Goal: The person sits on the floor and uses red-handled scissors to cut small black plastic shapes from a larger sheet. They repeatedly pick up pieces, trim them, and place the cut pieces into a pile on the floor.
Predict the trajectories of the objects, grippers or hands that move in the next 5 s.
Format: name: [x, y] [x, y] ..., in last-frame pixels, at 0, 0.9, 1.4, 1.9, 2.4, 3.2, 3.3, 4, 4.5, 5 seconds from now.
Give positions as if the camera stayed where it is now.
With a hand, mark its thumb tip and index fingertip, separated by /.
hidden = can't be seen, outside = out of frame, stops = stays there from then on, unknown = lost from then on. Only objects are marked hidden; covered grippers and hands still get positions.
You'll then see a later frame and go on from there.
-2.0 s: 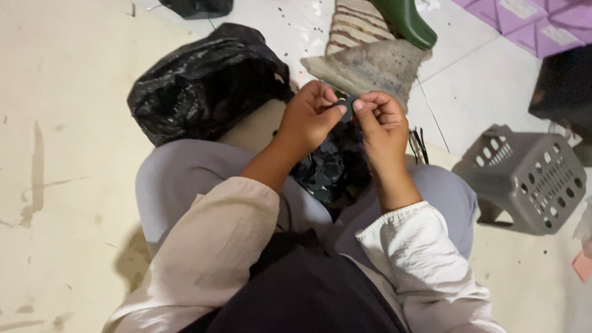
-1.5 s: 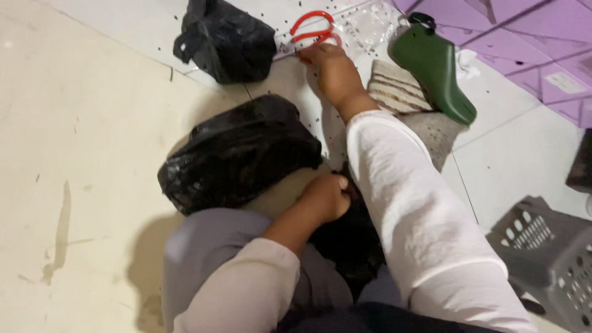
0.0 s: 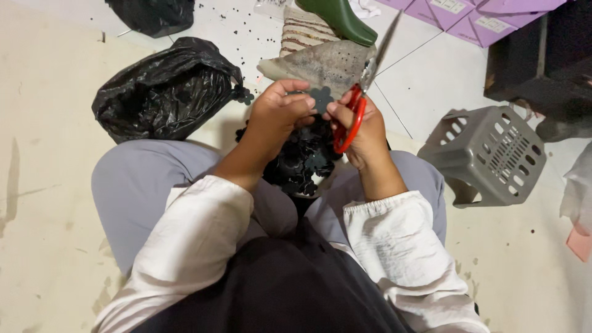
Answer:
red-handled scissors: [363, 89] [356, 96] [352, 96] [311, 112] [315, 110] [328, 110] [341, 108] [348, 104] stops
black flower-shaped cutout: [321, 98] [321, 109] [315, 109] [296, 94] [285, 91] hidden hidden hidden hidden hidden
left hand: [308, 101]/[305, 86] [310, 115]/[312, 109] [313, 120]/[308, 105] [288, 99]/[293, 99] [276, 92]/[281, 88] [223, 80]/[222, 80] [192, 78]/[186, 76] [274, 111]/[279, 100] [306, 115]/[306, 108] [307, 105]/[311, 109]
right hand: [331, 106]/[342, 102] [332, 106]/[334, 112] [323, 117]/[334, 112] [309, 132]/[325, 114] [308, 130]/[331, 115] [320, 114]/[319, 130] [333, 109]/[329, 126] [340, 106]/[333, 122] [323, 112]/[330, 108] [318, 111]/[333, 108]

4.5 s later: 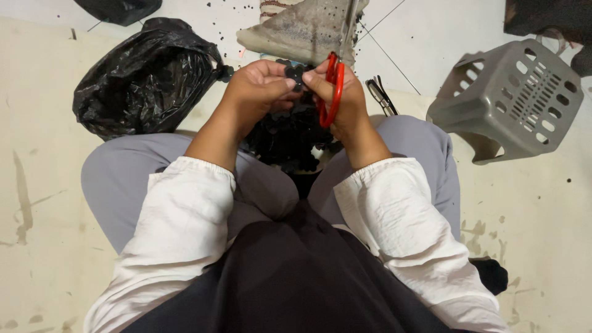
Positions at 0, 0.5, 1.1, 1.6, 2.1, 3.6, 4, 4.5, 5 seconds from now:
red-handled scissors: [339, 59] [340, 57] [350, 55] [348, 54] [373, 56] [335, 75] [340, 63] [347, 56] [355, 53]
black flower-shaped cutout: hidden hidden hidden hidden hidden [288, 88] [297, 80] [300, 80] [304, 74]
left hand: [291, 81]/[291, 73] [289, 69]/[295, 73] [290, 69]/[297, 66] [296, 71]/[296, 65] [155, 74]/[154, 71] [292, 100]/[285, 82] [286, 79]/[290, 64] [294, 57]/[301, 67] [297, 82]/[290, 83]
right hand: [309, 74]/[318, 69] [304, 75]/[320, 69] [308, 73]/[324, 64] [312, 74]/[326, 69] [361, 75]/[368, 74] [315, 97]/[327, 95] [313, 79]/[324, 79] [314, 80]/[327, 74] [318, 72]/[333, 70]

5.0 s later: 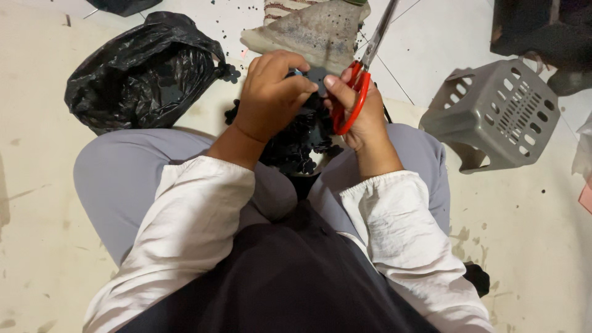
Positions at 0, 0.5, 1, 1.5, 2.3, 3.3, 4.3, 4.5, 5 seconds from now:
red-handled scissors: [365, 63] [368, 62] [367, 64] [362, 61] [348, 62] [351, 63] [367, 61] [374, 60] [361, 62]
black flower-shaped cutout: [230, 73] [230, 73] [230, 73] [255, 74] [296, 77] [311, 79] [314, 74] [318, 71] [308, 77]
left hand: [309, 87]/[304, 87] [315, 79]/[317, 74] [208, 63]/[205, 60] [244, 75]/[243, 67] [286, 71]/[292, 65] [306, 87]/[304, 81] [302, 84]/[301, 78] [313, 92]/[304, 66] [303, 70]/[302, 76]
right hand: [329, 78]/[342, 78] [330, 82]/[345, 76] [338, 75]/[346, 81] [351, 62]/[342, 74] [319, 76]/[326, 80] [316, 77]/[333, 72] [327, 75]/[342, 73] [332, 75]/[347, 71] [320, 80]/[335, 76]

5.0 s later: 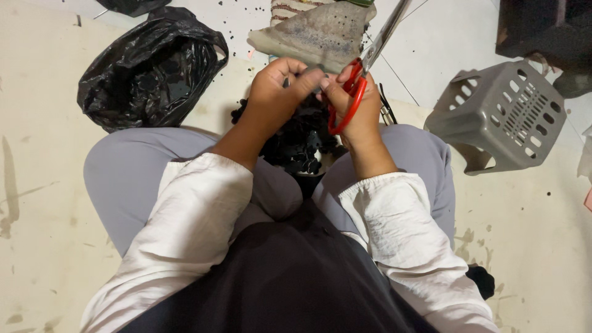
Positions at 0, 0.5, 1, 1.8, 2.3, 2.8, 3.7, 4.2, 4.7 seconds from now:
red-handled scissors: [366, 64] [368, 63] [382, 63] [368, 67] [378, 65] [336, 92] [339, 93] [340, 94] [346, 73]
black flower-shaped cutout: [314, 79] [313, 78] [326, 76] [321, 72] [320, 79] [305, 76] [310, 80] [312, 84] [317, 81]
left hand: [309, 72]/[308, 77] [308, 84]/[304, 77] [316, 94]/[310, 77] [311, 76]/[308, 70] [314, 84]/[313, 77] [295, 72]/[300, 68] [299, 82]/[305, 64] [299, 83]/[302, 64] [310, 81]/[307, 76]
right hand: [325, 82]/[341, 78] [330, 73]/[339, 80] [336, 78]/[353, 74] [326, 80]/[341, 78] [332, 77]/[351, 75] [320, 126]/[341, 98] [325, 120]/[356, 92] [325, 107]/[347, 100] [319, 92]/[328, 88]

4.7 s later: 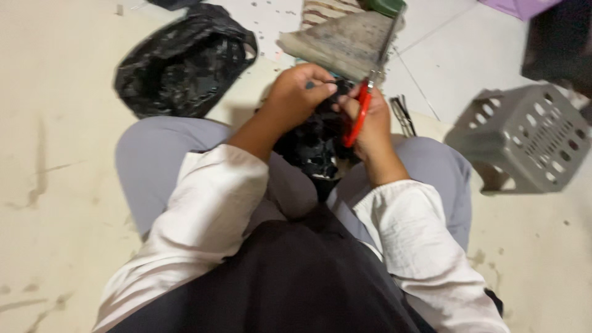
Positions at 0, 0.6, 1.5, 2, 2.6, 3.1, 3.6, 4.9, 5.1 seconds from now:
red-handled scissors: [371, 81] [378, 79] [392, 77] [396, 79] [415, 78] [406, 78] [389, 75] stops
left hand: [335, 87]/[332, 82] [219, 33]/[221, 29] [334, 81]/[341, 84] [340, 97]/[343, 90] [341, 87]/[340, 66] [349, 97]/[346, 75] [289, 73]/[287, 65] [327, 86]/[331, 80] [332, 85]/[336, 76]
right hand: [342, 98]/[352, 95] [352, 92]/[359, 91] [354, 90]/[367, 87] [358, 88]/[371, 89] [368, 85]/[386, 84] [366, 84]/[378, 88] [358, 84]/[369, 87] stops

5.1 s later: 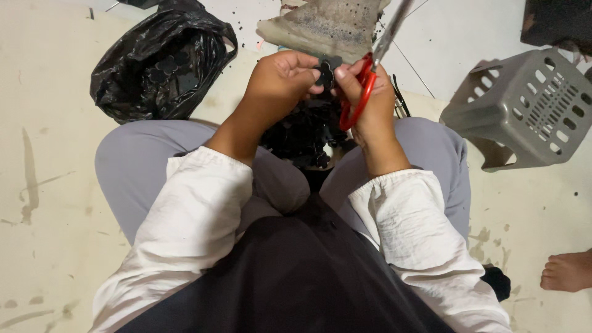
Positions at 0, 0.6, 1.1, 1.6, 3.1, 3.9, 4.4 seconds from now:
red-handled scissors: [376, 58] [399, 55] [371, 64] [376, 57] [387, 44] [394, 50] [358, 58]
black flower-shaped cutout: [327, 73] [313, 68] [335, 76] [323, 75] hidden hidden hidden
black flower-shaped cutout: hidden hidden hidden hidden [326, 77] [323, 64] [321, 74]
left hand: [315, 74]/[319, 63] [307, 69]/[308, 54] [322, 72]/[327, 83] [322, 77]/[321, 88] [323, 88]/[317, 92] [319, 75]/[315, 49] [321, 80]/[320, 60]
right hand: [342, 71]/[352, 72] [356, 64]/[369, 65] [336, 79]/[354, 70] [337, 74]/[354, 69] [349, 57]/[358, 66] [353, 70]/[369, 62] [332, 70]/[352, 65]

